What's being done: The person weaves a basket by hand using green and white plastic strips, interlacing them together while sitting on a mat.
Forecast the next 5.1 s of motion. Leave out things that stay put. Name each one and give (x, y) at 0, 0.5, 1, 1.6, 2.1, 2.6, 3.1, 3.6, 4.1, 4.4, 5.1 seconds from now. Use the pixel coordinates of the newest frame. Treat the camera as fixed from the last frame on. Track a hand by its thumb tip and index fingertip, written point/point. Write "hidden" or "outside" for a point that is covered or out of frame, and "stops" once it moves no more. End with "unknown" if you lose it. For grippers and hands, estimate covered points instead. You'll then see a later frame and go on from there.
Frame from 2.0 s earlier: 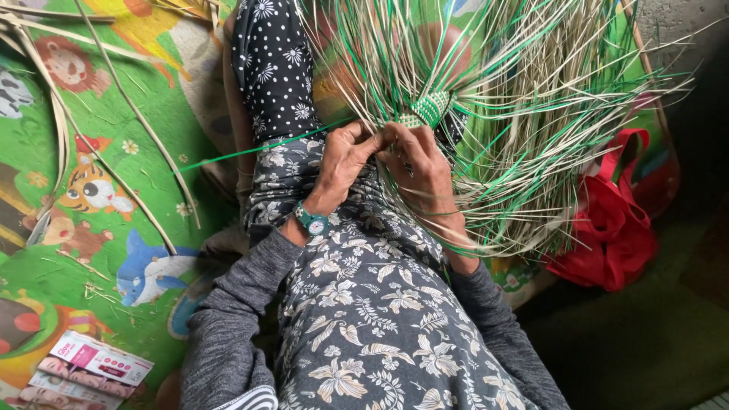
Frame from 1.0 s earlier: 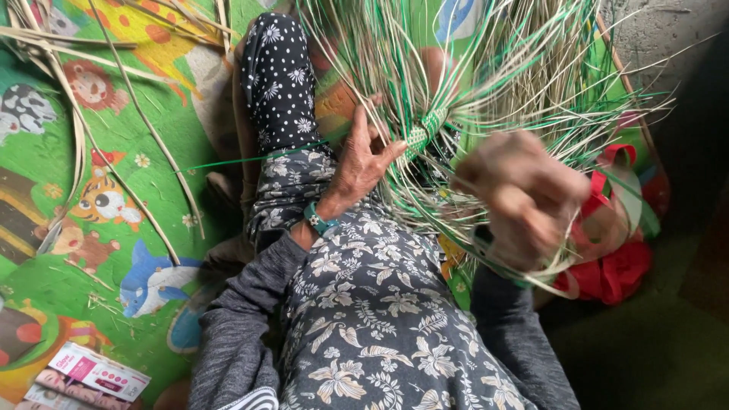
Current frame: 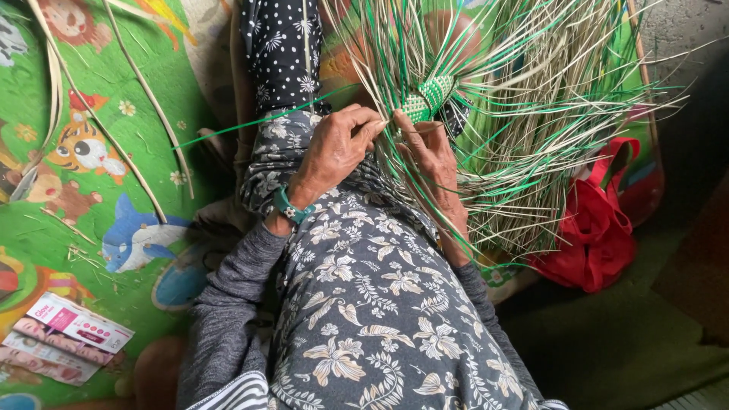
left hand: (382, 120)/(383, 131) (383, 125)/(385, 122) (393, 126)/(392, 123) (386, 122)/(393, 126) (387, 126)/(397, 134) (391, 132)/(396, 131) (384, 123)/(385, 131) (391, 125)/(394, 131) (388, 130)/(390, 132) (382, 125)/(385, 130) (384, 125)/(383, 129)
right hand: (402, 144)/(401, 113) (409, 137)/(410, 111) (401, 125)/(396, 119) (396, 126)/(393, 120) (402, 127)/(397, 127) (393, 122)/(399, 109) (397, 135)/(389, 132) (397, 128)/(395, 125) (396, 121)/(396, 114) (399, 130)/(399, 127) (394, 136)/(391, 130)

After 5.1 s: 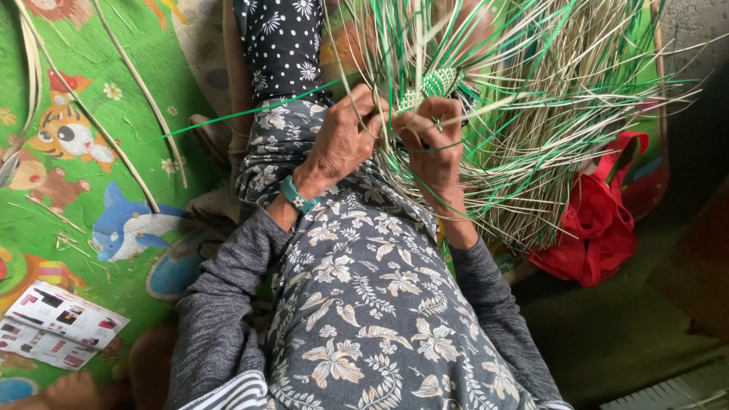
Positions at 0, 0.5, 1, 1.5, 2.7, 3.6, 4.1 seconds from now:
green and white woven basket with loose strips: (424, 91) (419, 94) (427, 96) (425, 105) (426, 104) (437, 97) (422, 112)
left hand: (388, 112)/(387, 116) (388, 105)/(386, 111) (394, 114)/(386, 120) (402, 122)/(400, 127) (403, 109)/(384, 120) (417, 115)/(398, 88) (376, 113)/(358, 89)
right hand: (399, 123)/(396, 117) (399, 133)/(389, 125) (405, 123)/(398, 119) (411, 101)/(412, 96) (657, 188)/(706, 193) (422, 119)/(424, 119) (409, 112)/(420, 65)

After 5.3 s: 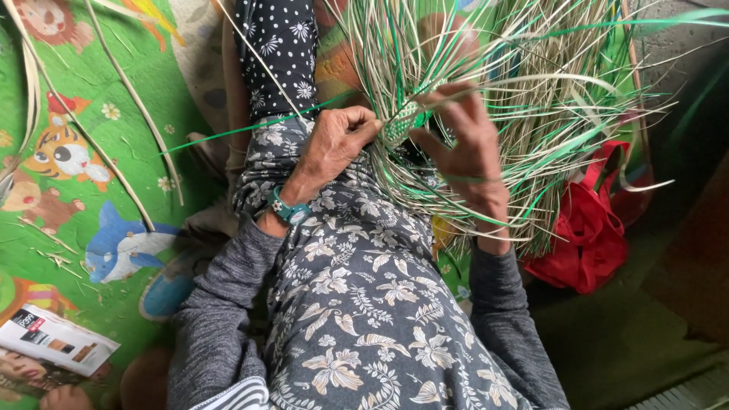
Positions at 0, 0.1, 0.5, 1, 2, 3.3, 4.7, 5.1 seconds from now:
left hand: (380, 123)/(375, 135) (379, 125)/(382, 130) (390, 126)/(390, 127) (386, 128)/(384, 133) (381, 132)/(384, 134) (373, 133)/(377, 135) (372, 132)/(377, 140) (375, 127)/(378, 134)
right hand: (410, 127)/(424, 103) (399, 132)/(401, 112) (391, 130)/(389, 121) (391, 119)/(390, 113) (385, 149)/(377, 141) (386, 133)/(382, 117) (386, 130)/(383, 127) (393, 146)/(383, 143)

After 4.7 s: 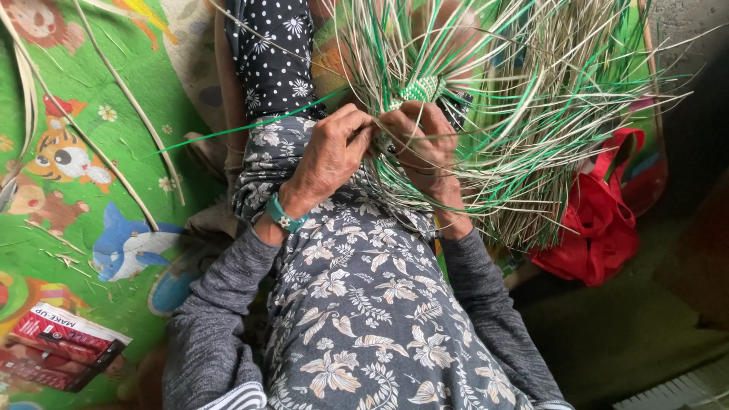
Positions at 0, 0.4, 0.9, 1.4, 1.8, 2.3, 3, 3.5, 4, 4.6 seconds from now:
left hand: (371, 125)/(376, 133) (374, 119)/(377, 126) (370, 126)/(378, 128) (368, 109)/(361, 126) (370, 126)/(371, 125) (371, 121)/(368, 126) (377, 84)/(372, 94) (342, 110)/(356, 89) (372, 113)/(373, 120) (391, 109)/(382, 111)
right hand: (385, 122)/(382, 120) (393, 139)/(382, 136) (382, 118)/(387, 112) (377, 137)/(375, 129) (379, 108)/(377, 101) (384, 113)/(387, 111) (403, 138)/(379, 144) (401, 135)/(385, 144) (508, 143)/(489, 152) (393, 128)/(389, 102)

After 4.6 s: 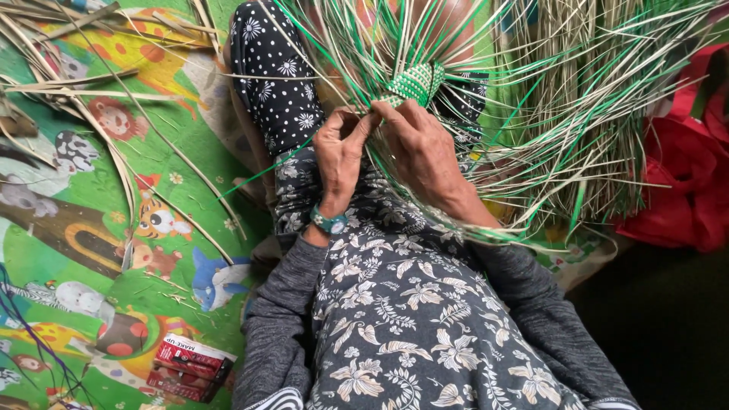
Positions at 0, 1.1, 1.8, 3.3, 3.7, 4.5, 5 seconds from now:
green and white woven basket with loose strips: (408, 90) (396, 92) (402, 89) (400, 81) (395, 85) (390, 92) (399, 82)
left hand: (380, 112)/(373, 115) (340, 135)/(323, 120) (360, 119)/(367, 127) (367, 115)/(363, 111) (362, 119)/(370, 124) (356, 119)/(363, 124) (357, 127)/(362, 127)
right hand: (388, 128)/(374, 105) (344, 164)/(340, 155) (395, 141)/(396, 97) (373, 116)/(371, 109) (370, 137)/(366, 126) (370, 139)/(365, 132) (365, 117)/(363, 110)

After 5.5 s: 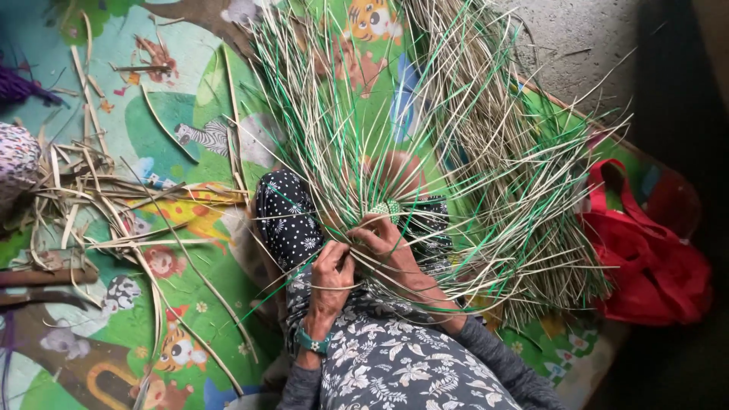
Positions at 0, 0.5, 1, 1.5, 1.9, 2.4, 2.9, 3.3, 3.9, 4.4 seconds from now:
green and white woven basket with loose strips: (379, 216) (380, 226) (377, 231) (379, 233) (380, 234) (378, 221) (377, 228) (374, 237) stops
left hand: (351, 254)/(355, 254) (350, 254)/(355, 257) (360, 269)/(361, 268) (356, 266)/(360, 268) (355, 257)/(357, 262) (364, 252)/(361, 254) (360, 253)/(358, 255) (358, 250)/(356, 256) (366, 246)/(347, 231) (303, 195)/(297, 206)
right hand: (354, 250)/(353, 237) (363, 268)/(360, 258) (357, 255)/(358, 246) (365, 255)/(360, 255) (374, 261)/(368, 259) (363, 237)/(361, 240) (365, 246)/(363, 242) (375, 279)/(372, 273) (349, 279)/(354, 278) (365, 261)/(367, 285)

